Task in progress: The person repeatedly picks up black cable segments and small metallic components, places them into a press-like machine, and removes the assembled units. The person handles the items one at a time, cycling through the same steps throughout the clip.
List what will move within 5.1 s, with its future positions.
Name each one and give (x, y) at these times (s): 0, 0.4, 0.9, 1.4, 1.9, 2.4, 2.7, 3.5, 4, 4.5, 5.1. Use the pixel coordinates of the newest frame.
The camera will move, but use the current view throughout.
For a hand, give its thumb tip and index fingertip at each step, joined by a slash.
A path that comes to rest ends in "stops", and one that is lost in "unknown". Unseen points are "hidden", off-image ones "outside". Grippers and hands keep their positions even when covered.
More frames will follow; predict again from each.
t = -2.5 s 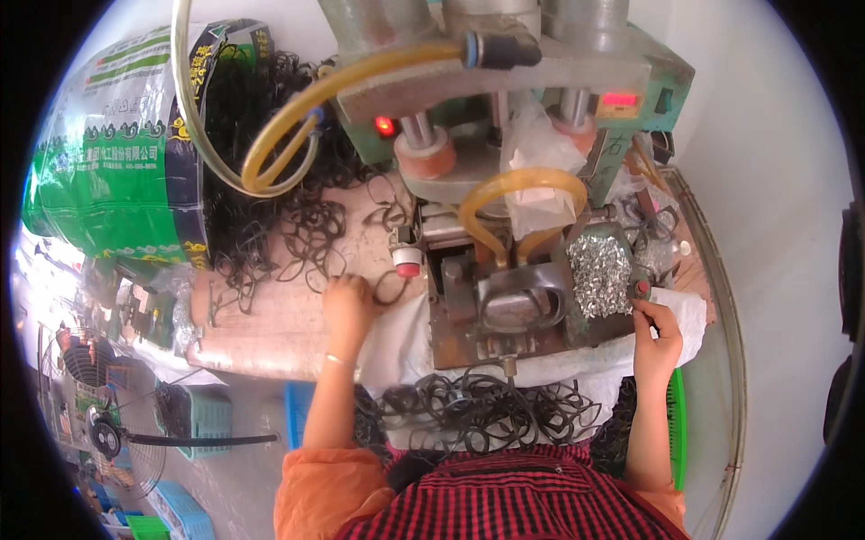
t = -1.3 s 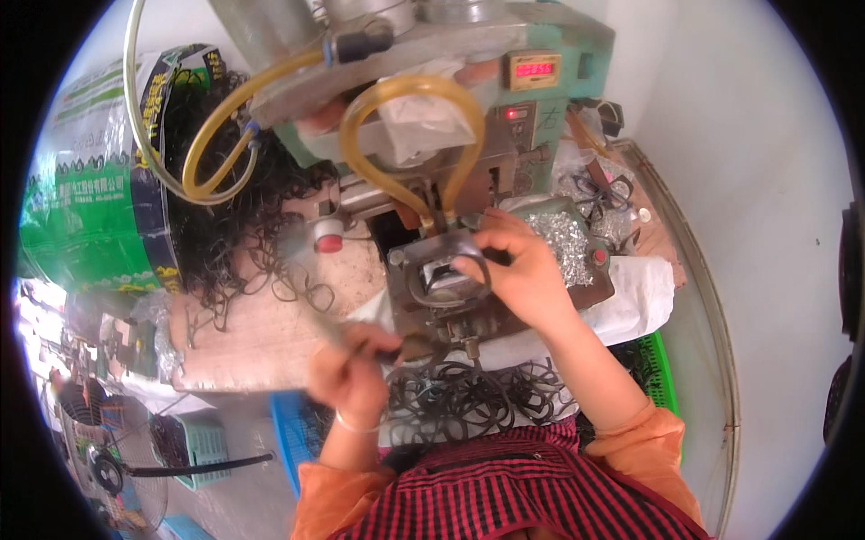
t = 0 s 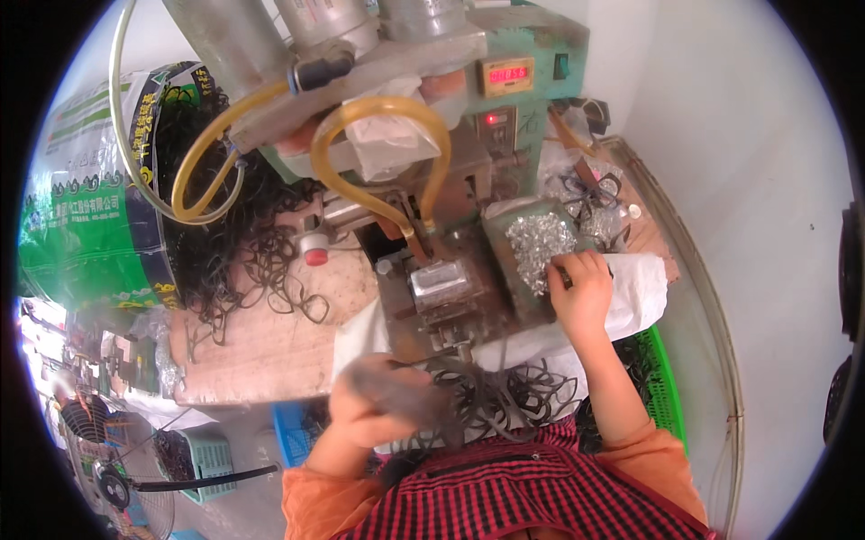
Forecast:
black plastic eyeglass frame: (406, 396) (422, 277) (433, 276) (433, 276) (433, 276) (411, 294) hidden hidden hidden hidden hidden
black plastic eyeglass frame: (305, 302) (305, 302) (305, 302) (297, 281) (307, 311) (254, 478) (323, 292) (435, 275) (435, 275) (435, 275) (474, 331)
black plastic eyeglass frame: hidden hidden hidden hidden hidden hidden hidden hidden hidden (327, 319) (281, 505)
left hand: (405, 352)/(414, 341) (420, 299)/(434, 294) (352, 332)/(344, 318) (315, 290)/(302, 302) (305, 335)/(316, 334) (228, 467)/(221, 461) (367, 333)/(371, 335) (410, 334)/(412, 325) (325, 253)/(330, 249) (336, 350)/(345, 334) (247, 519)/(227, 501)
right hand: (557, 266)/(561, 263) (561, 246)/(565, 235) (542, 252)/(545, 242) (554, 246)/(556, 241) (508, 262)/(498, 247) (437, 265)/(439, 230) (489, 268)/(484, 235) (556, 244)/(560, 240) (565, 258)/(565, 248) (503, 263)/(499, 249) (441, 264)/(452, 230)

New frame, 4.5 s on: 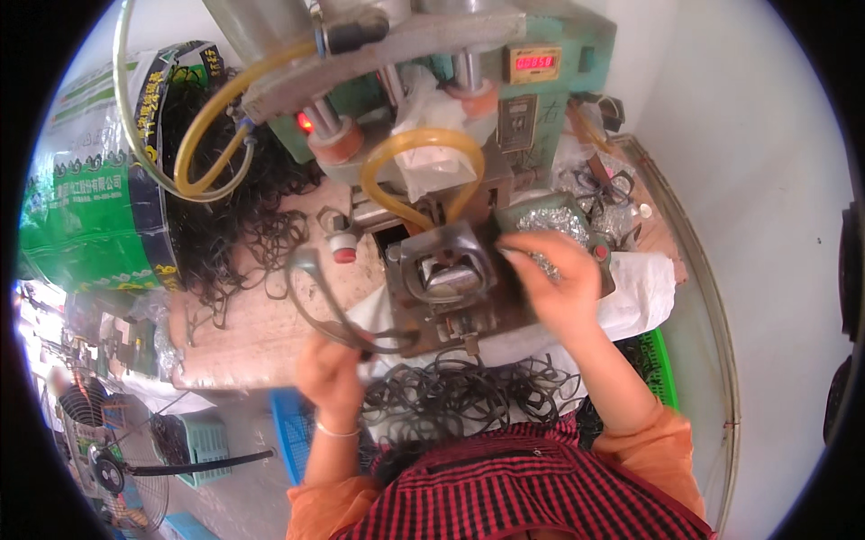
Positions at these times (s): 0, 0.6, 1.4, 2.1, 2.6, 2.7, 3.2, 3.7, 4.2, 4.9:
black plastic eyeglass frame: (443, 266) (485, 325) hidden hidden hidden hidden hidden hidden hidden hidden
black plastic eyeglass frame: (331, 308) (282, 501) (278, 193) (258, 247) (275, 352) (262, 320) (265, 308) (268, 323) (355, 280) (431, 250)
left hand: (339, 339)/(349, 324) (247, 516)/(226, 497) (319, 247)/(315, 222) (312, 277)/(294, 243) (318, 344)/(303, 328) (312, 343)/(300, 327) (305, 337)/(294, 320) (312, 347)/(303, 332) (381, 319)/(390, 324) (430, 286)/(443, 279)
right hand: (514, 256)/(511, 242) (451, 255)/(463, 221) (552, 253)/(557, 247) (447, 264)/(450, 255) (580, 284)/(578, 234) (711, 323)/(724, 273) (343, 403)/(315, 346) (327, 431)/(293, 384) (739, 373)/(768, 336) (568, 235)/(570, 229)

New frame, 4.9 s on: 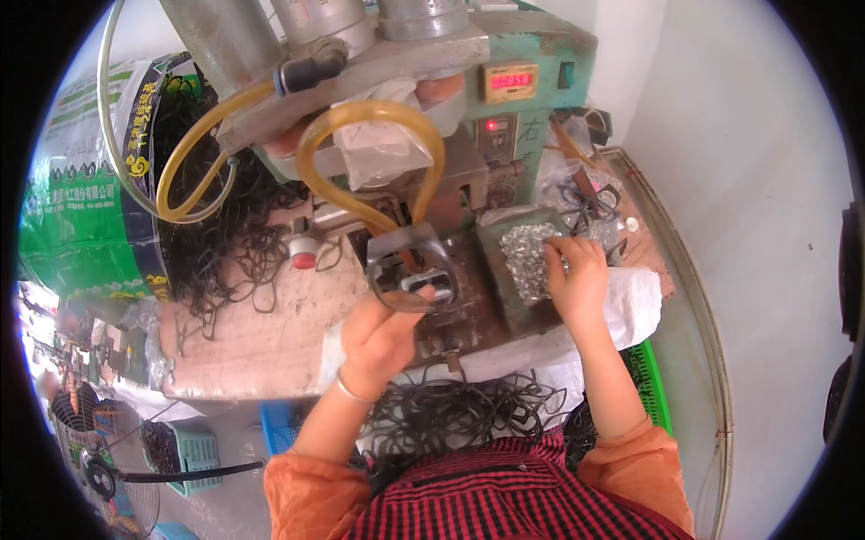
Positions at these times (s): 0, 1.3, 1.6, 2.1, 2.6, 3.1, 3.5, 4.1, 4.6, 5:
black plastic eyeglass frame: (411, 267) (421, 286) (421, 286) (404, 324) hidden hidden hidden hidden hidden hidden
black plastic eyeglass frame: hidden (287, 310) (325, 330) (243, 504) (414, 270) (442, 276) (437, 284) (437, 284) (416, 282) (416, 285)
black plastic eyeglass frame: hidden hidden hidden hidden hidden hidden hidden hidden (260, 256) (307, 322)
tangled black eyeglass frames: hidden hidden hidden hidden hidden hidden (258, 253) (286, 301) (314, 299) (314, 299)
left hand: (410, 303)/(423, 296) (306, 331)/(303, 320) (334, 369)/(343, 362) (190, 461)/(201, 473) (418, 305)/(430, 295) (435, 309)/(438, 300) (276, 285)/(277, 274) (321, 282)/(324, 270) (273, 266)/(277, 278) (319, 353)/(313, 339)
right hand: (552, 250)/(554, 244) (603, 316)/(604, 305) (475, 266)/(478, 236) (431, 271)/(442, 233) (559, 300)/(568, 283) (562, 254)/(561, 247) (569, 278)/(568, 272) (589, 308)/(589, 299) (447, 269)/(456, 238) (430, 273)/(437, 239)

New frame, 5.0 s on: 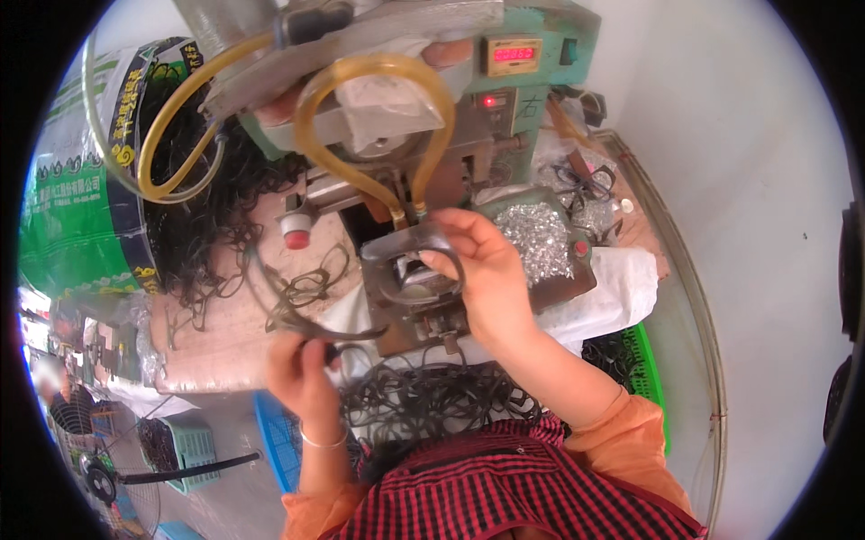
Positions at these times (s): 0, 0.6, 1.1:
black plastic eyeglass frame: (412, 265) (405, 265) (446, 245)
black plastic eyeglass frame: (297, 308) (246, 209) (307, 421)
left hand: (311, 341)/(305, 326) (291, 255)/(283, 255) (310, 351)/(307, 373)
right hand: (424, 253)/(431, 218) (423, 253)/(425, 214) (515, 225)/(514, 209)

